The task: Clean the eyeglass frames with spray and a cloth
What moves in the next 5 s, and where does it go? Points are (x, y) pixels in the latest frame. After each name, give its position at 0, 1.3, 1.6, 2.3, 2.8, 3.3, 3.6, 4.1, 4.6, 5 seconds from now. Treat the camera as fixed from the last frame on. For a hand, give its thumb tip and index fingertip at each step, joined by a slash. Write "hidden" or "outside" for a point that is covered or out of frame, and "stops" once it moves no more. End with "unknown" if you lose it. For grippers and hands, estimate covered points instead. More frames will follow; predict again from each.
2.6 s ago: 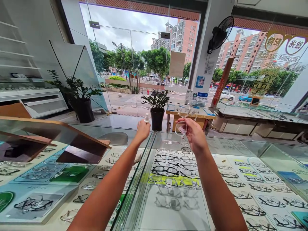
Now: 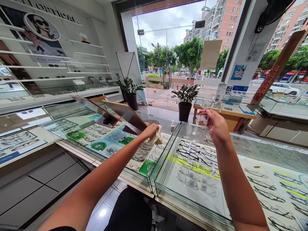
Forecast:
beige cleaning cloth: (156, 135) (153, 138) (166, 129) (191, 109) (191, 110) (191, 110) (188, 114) (186, 113) (186, 114) (183, 113)
clear eyeglass frames: (204, 117) (200, 118) (197, 123) (198, 117) (195, 121) (191, 121) (190, 122) (190, 121) (189, 122) (192, 120)
left hand: (159, 128)/(157, 130) (160, 127)/(152, 128) (166, 117)/(160, 118) (190, 105)/(185, 112) (192, 107)/(190, 111) (191, 111)/(190, 110) (190, 107)/(190, 109) (190, 112)/(189, 112) (188, 109)/(188, 112) (181, 101)/(186, 111)
right hand: (206, 110)/(201, 112) (201, 112)/(197, 116) (198, 115)/(193, 118) (195, 113)/(191, 117) (192, 115)/(189, 120) (190, 117)/(187, 119) (187, 119)/(187, 121) (188, 119)/(187, 121) (187, 119)/(186, 121) (193, 117)/(188, 121)

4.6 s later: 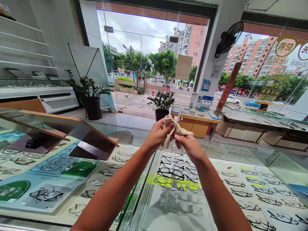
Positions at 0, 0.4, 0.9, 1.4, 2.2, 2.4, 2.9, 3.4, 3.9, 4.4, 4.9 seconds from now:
beige cleaning cloth: (172, 130) (169, 129) (165, 151) (177, 145) (179, 147) (182, 147) (179, 147) (169, 133) (171, 138) (172, 135) (171, 136)
clear eyeglass frames: (176, 139) (179, 137) (172, 134) (182, 126) (183, 125) (186, 123) (185, 124) (178, 128) (176, 134) stops
left hand: (175, 124)/(173, 126) (166, 115)/(170, 125) (170, 132)/(170, 141) (178, 136)/(181, 137) (187, 136)/(184, 138) (187, 132)/(184, 137) (184, 131)/(181, 137) (170, 121)/(171, 130) (178, 135)/(177, 133) (179, 131)/(178, 129) (176, 128)/(176, 129)
right hand: (174, 136)/(171, 138) (181, 134)/(175, 138) (185, 143)/(181, 142) (190, 131)/(188, 129) (183, 128)/(182, 131) (186, 127)/(185, 129) (185, 126)/(183, 128) (180, 131)/(179, 135) (178, 137)/(179, 142) (179, 135)/(183, 142) (178, 137)/(178, 141)

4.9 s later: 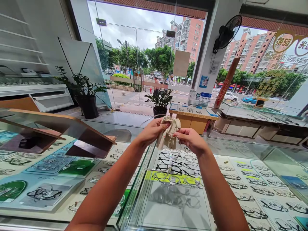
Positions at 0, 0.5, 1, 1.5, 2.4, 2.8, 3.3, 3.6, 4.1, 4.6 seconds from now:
beige cleaning cloth: (168, 133) (166, 131) (151, 127) (156, 149) (174, 136) (174, 139) (173, 135) (174, 137) (142, 131) (133, 149)
clear eyeglass frames: (173, 131) (170, 136) (186, 127) (171, 140) (184, 122) (184, 122) (183, 122) (186, 124) (188, 125) (182, 125)
left hand: (172, 126)/(173, 126) (169, 117)/(169, 125) (152, 111)/(153, 120) (163, 134)/(157, 145) (179, 135)/(180, 131) (182, 132)/(180, 130) (179, 125)/(177, 130) (180, 125)/(177, 129) (153, 121)/(149, 123) (147, 129)/(139, 127)
right hand: (174, 134)/(175, 138) (170, 134)/(169, 136) (187, 129)/(187, 131) (176, 141)/(177, 145) (182, 123)/(180, 124) (181, 123)/(181, 125) (180, 124)/(181, 125) (185, 122)/(184, 124) (190, 120)/(188, 123) (185, 128)/(184, 132)

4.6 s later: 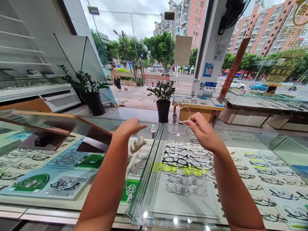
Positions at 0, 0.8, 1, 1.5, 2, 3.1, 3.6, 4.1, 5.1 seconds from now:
clear eyeglass frames: (186, 118) (182, 128) (182, 128) (183, 113) (183, 112) (186, 110) (184, 110) stops
left hand: (150, 123)/(141, 122) (183, 140)/(181, 121) (183, 138)/(180, 121) (175, 123)/(168, 108) (173, 119)/(168, 104) (175, 116)/(165, 106) stops
right hand: (190, 121)/(189, 126) (192, 126)/(193, 134) (193, 125)/(193, 132) (192, 123)/(199, 108) (191, 121)/(201, 106) (193, 118)/(207, 110) (192, 118)/(205, 110) (192, 118)/(205, 110) (190, 120)/(205, 113)

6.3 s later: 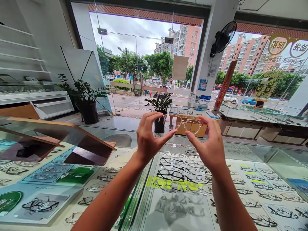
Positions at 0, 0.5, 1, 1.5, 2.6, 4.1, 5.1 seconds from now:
clear eyeglass frames: (182, 124) (182, 129) (183, 133) (188, 124) (179, 126) (177, 148) (180, 147)
left hand: (176, 130)/(163, 116) (181, 141)/(176, 119) (181, 139)/(174, 114) (175, 124)/(180, 127) (180, 131)/(179, 132) (173, 148)/(173, 149) (176, 146)/(177, 146)
right hand: (189, 131)/(198, 118) (190, 137)/(191, 141) (186, 136)/(187, 139) (191, 128)/(193, 128) (180, 130)/(179, 131) (196, 121)/(208, 140) (191, 123)/(204, 141)

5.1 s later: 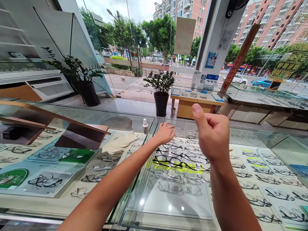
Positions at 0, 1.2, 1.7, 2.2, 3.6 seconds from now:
clear pinkish eyeglass frames: (169, 129) (178, 117) (176, 139) (174, 140) (172, 138)
left hand: (175, 132)/(176, 131) (175, 116)/(174, 117) (172, 141)/(170, 142) (172, 143)/(170, 145) (171, 143)/(171, 144)
right hand: (193, 106)/(210, 133) (182, 120)/(185, 130) (183, 142)/(183, 146) (195, 138)/(197, 133) (169, 152)/(171, 140)

